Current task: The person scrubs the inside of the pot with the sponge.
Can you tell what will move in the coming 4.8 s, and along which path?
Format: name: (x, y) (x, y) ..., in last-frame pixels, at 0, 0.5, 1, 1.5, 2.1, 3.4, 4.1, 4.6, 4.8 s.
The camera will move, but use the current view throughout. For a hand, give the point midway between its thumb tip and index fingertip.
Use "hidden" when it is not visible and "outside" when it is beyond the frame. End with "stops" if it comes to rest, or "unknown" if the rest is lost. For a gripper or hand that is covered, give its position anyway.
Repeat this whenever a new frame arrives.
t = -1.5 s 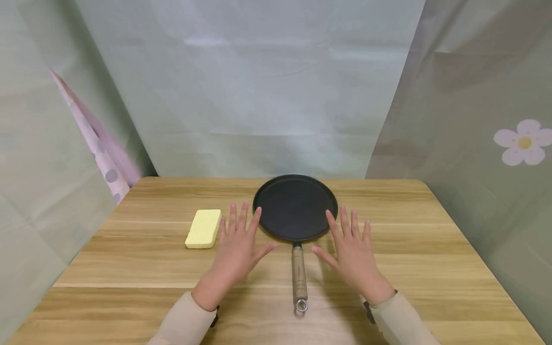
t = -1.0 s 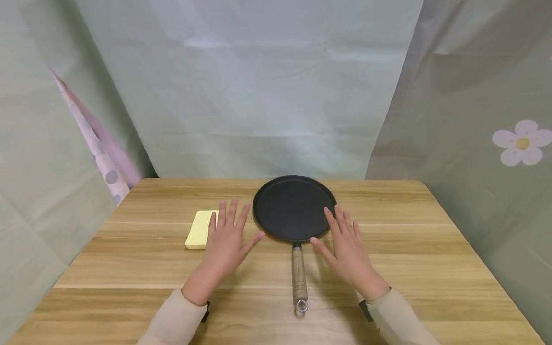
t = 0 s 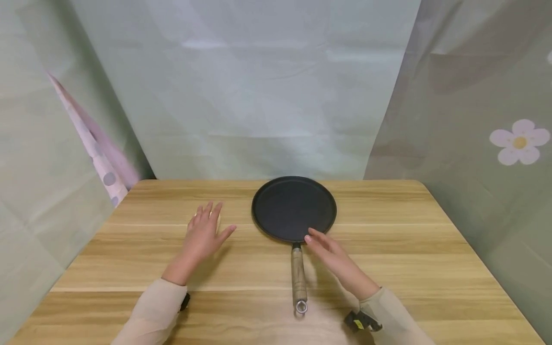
yellow sponge: (203, 231) (203, 231) (203, 230) (204, 230) (207, 228) (239, 208) (263, 206) (278, 203) (286, 206)
left hand: (217, 215) (208, 217) (207, 223) (207, 226) (207, 225) (236, 209) (260, 209) (274, 206) (281, 208)
right hand: (298, 234) (294, 244) (291, 255) (290, 263) stops

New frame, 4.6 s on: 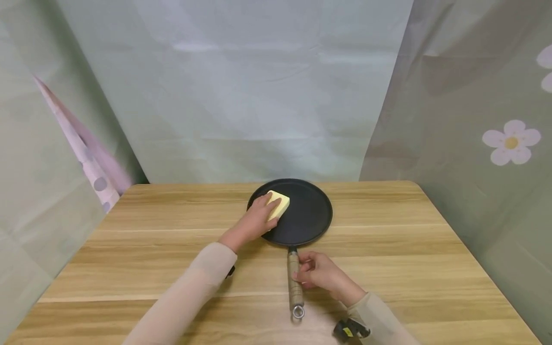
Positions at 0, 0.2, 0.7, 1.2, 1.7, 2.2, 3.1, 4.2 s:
yellow sponge: (273, 206) (281, 209) (286, 217) (287, 218) (288, 221) (289, 221) hidden (307, 224)
left hand: (270, 209) (277, 211) (282, 221) (281, 223) (282, 227) (284, 228) unknown

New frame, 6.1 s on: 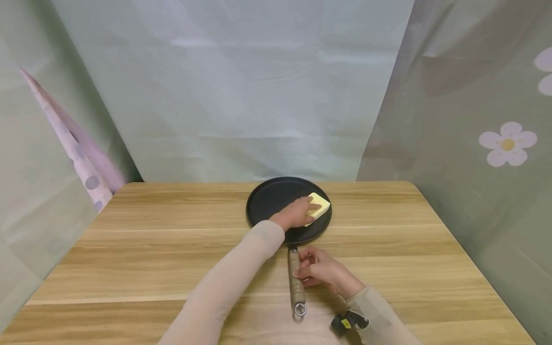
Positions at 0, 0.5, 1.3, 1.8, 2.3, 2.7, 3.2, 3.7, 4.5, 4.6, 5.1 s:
yellow sponge: (314, 208) (311, 203) (306, 195) (297, 191) (289, 192) (284, 191) (279, 192) (274, 194) (271, 198) (271, 199) (272, 204)

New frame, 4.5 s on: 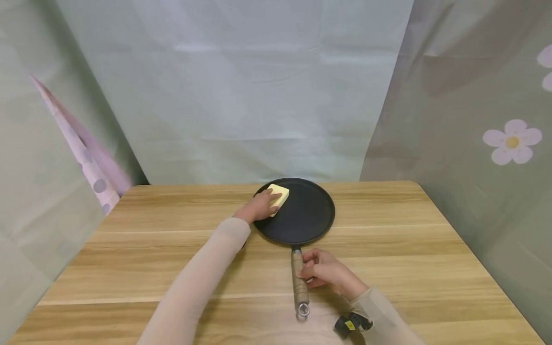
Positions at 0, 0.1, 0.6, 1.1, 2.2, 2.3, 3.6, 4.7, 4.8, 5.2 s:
yellow sponge: (274, 199) (274, 200) (276, 205) (276, 209) (292, 212) (294, 213) (309, 219) (308, 225) (304, 227) (298, 225)
left hand: (271, 201) (271, 202) (271, 208) (272, 213) (288, 219) (289, 221) (306, 228) (298, 233) (294, 234) (287, 232)

